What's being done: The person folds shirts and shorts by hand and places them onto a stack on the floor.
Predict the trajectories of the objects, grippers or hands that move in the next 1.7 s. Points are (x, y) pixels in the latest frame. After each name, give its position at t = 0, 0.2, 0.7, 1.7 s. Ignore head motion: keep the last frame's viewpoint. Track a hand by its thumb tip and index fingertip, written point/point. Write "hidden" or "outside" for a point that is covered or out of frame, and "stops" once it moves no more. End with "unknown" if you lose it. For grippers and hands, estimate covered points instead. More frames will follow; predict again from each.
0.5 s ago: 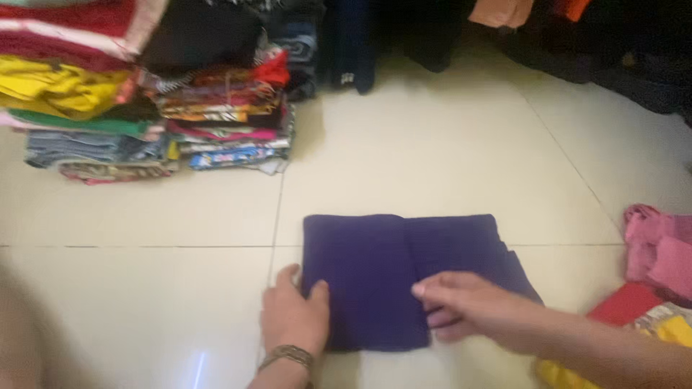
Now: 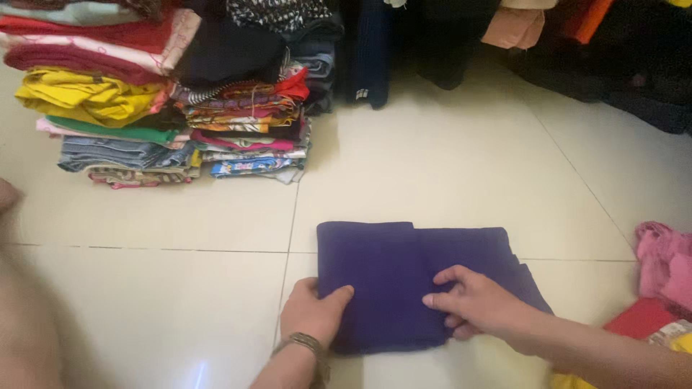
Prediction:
dark purple folded garment: (422, 285) (411, 284) (431, 280) (442, 288)
left hand: (349, 289)/(323, 285) (343, 275)/(332, 273) (501, 280)/(469, 268) (381, 283)/(360, 266)
right hand: (426, 298)/(432, 286) (457, 281)/(454, 272) (503, 252)/(485, 273) (469, 294)/(459, 285)

